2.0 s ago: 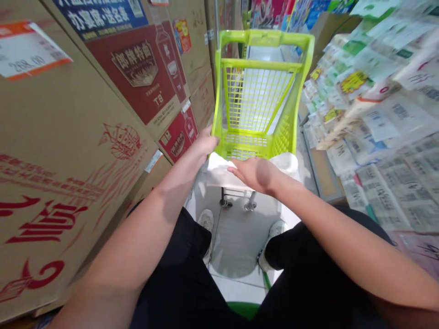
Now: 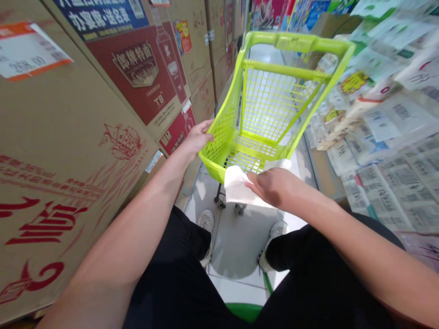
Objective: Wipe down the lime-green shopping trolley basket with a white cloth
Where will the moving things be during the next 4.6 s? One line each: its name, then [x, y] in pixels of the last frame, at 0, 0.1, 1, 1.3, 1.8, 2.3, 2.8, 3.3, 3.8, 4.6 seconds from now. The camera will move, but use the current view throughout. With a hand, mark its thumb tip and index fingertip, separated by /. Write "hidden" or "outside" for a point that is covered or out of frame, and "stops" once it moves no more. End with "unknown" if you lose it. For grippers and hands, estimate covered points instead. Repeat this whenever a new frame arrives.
lime-green shopping trolley: [259, 123] [259, 124] [272, 119] [282, 110] [280, 127] [283, 125] [285, 124] [277, 118] [272, 117] [275, 122]
white cloth: [247, 185] [244, 185] [228, 174] [247, 150] [267, 168] [306, 153] [270, 158] [272, 147] [276, 150] [257, 159]
left hand: [216, 139]/[220, 123] [216, 135]/[219, 121] [206, 149]/[208, 151] [205, 141]/[207, 136] [230, 162]/[232, 156] [218, 137]/[217, 146] [240, 136]/[243, 133] [235, 133]/[238, 131] [240, 155]/[241, 137] [233, 153]/[227, 161]
right hand: [246, 185]/[252, 183] [245, 188]/[251, 184] [248, 152]/[244, 154] [293, 117]/[286, 114] [261, 140]/[259, 132] [267, 137]/[277, 146] [232, 148]/[239, 153] [252, 140]/[259, 143] [258, 135]/[267, 141] [260, 137]/[266, 145]

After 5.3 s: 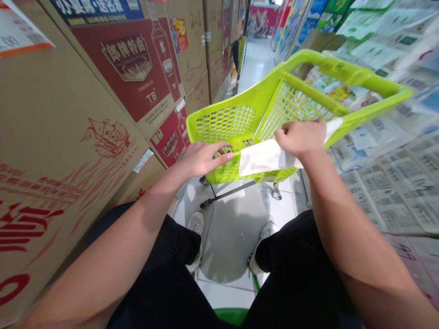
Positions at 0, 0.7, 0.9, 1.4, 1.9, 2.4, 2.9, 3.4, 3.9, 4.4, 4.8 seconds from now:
lime-green shopping trolley: [268, 123] [266, 124] [266, 125] [267, 125] [266, 125] [265, 125] [266, 124] [271, 125] [279, 133] [296, 141] [296, 143]
white cloth: [281, 152] [258, 158] [245, 158] [244, 159] [232, 164] [237, 165] [238, 170] [238, 168] [272, 166] [270, 180] [299, 177]
left hand: [233, 156]/[229, 146] [230, 154]/[226, 132] [227, 155]/[222, 132] [228, 157]/[223, 133] [230, 157]/[232, 144] [230, 153]/[227, 147] [234, 158]/[232, 156] [238, 155]/[238, 144] [253, 173]/[230, 172] [250, 180]/[233, 175] [246, 179]/[228, 175]
right hand: [277, 131]/[284, 137] [259, 143]/[264, 147] [253, 144]/[258, 153] [253, 148]/[257, 155] [230, 161]/[237, 150] [241, 155]/[243, 150] [242, 148]/[245, 149] [243, 150]/[246, 151] [283, 142]/[288, 150] [284, 160]/[289, 165] [318, 145]/[323, 156]

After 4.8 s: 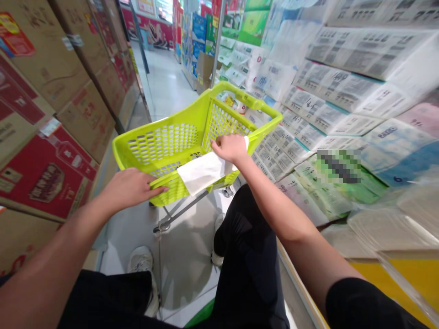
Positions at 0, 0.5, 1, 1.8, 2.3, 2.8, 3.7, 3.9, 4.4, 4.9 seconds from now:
lime-green shopping trolley: [199, 143] [192, 142] [200, 144] [217, 145] [222, 144] [222, 145] [224, 144] [224, 143] [220, 143] [215, 142]
white cloth: [209, 168] [183, 177] [203, 171] [206, 179] [224, 174] [204, 183] [219, 176] [202, 181] [224, 170] [252, 160]
left hand: [165, 187]/[148, 190] [158, 187]/[142, 188] [161, 186]/[140, 191] [181, 187]/[165, 190] [183, 186]/[164, 190] [181, 186]/[165, 189] [188, 181]/[172, 187] [181, 183]/[168, 187] [183, 184]/[167, 188] [176, 185]/[158, 190]
right hand: [209, 142]/[220, 148] [190, 156]/[205, 160] [205, 151]/[217, 155] [210, 157]/[222, 162] [230, 150]/[237, 156] [210, 163]/[221, 167] [221, 156]/[231, 161] [205, 166]/[217, 167] [227, 154]/[236, 156] [262, 140]/[262, 142]

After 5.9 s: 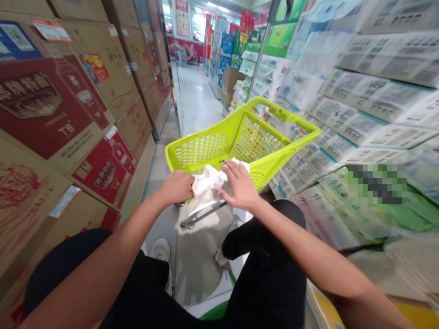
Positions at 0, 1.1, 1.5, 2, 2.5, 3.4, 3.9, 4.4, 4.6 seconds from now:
lime-green shopping trolley: [233, 148] [222, 147] [219, 144] [210, 140] [207, 142] [205, 147] [209, 150] [209, 143] [208, 143]
white cloth: [214, 182] [219, 191] [219, 192] [208, 182] [206, 190] [203, 197] [223, 197] [222, 188] [221, 188]
left hand: [195, 189]/[188, 190] [223, 193]/[227, 191] [211, 178]/[208, 183] [191, 150]/[191, 148] [187, 157]/[186, 150] [188, 166]/[183, 152] [197, 174]/[190, 154] [217, 174]/[198, 166] [216, 175]/[203, 169]
right hand: [220, 189]/[223, 167] [220, 175]/[222, 173] [224, 161]/[224, 171] [220, 178]/[222, 162] [194, 185]/[204, 185] [191, 196]/[203, 194] [218, 196]/[231, 194] [222, 183]/[227, 189] [224, 180]/[228, 185]

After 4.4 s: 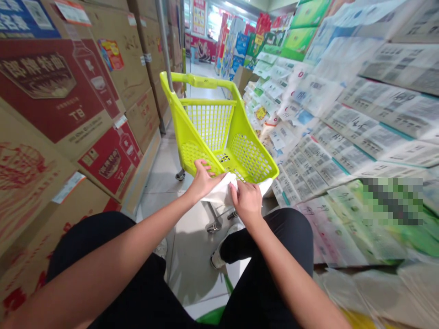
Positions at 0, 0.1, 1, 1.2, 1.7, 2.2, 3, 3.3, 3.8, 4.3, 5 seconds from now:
lime-green shopping trolley: [221, 142] [220, 142] [212, 142] [214, 142] [210, 145] [212, 148] [216, 150] [214, 150] [216, 151] [224, 151] [225, 152]
white cloth: [230, 190] [229, 190] [255, 174] [235, 168] [251, 174] [226, 173] [230, 174] [251, 178] [231, 175] [236, 177] [238, 175]
left hand: [226, 175]/[207, 165] [225, 176]/[212, 169] [193, 151]/[190, 132] [203, 151]/[203, 144] [200, 154]/[192, 137] [201, 159]/[197, 145] [207, 162]/[206, 150] [208, 163]/[202, 148] [208, 165]/[207, 143] [219, 167]/[225, 159] [221, 167]/[225, 157]
right hand: [231, 185]/[234, 191] [233, 182]/[236, 187] [261, 164]/[261, 171] [232, 159]/[233, 159] [254, 164]/[259, 171] [218, 157]/[226, 168] [226, 156]/[228, 164] [247, 161]/[249, 169] [230, 159]/[233, 166] [228, 154]/[229, 164] [235, 156]/[235, 164]

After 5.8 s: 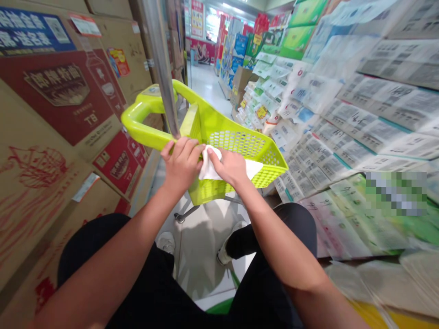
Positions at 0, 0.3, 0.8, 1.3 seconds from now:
white cloth: [219, 165] [243, 171] [216, 163] [253, 173]
left hand: [204, 154]/[205, 148] [198, 155]/[196, 146] [201, 151]/[202, 145] [200, 156]/[195, 147]
right hand: [209, 151]/[216, 156] [246, 161]/[247, 169] [207, 153]/[212, 152] [258, 162]/[260, 170]

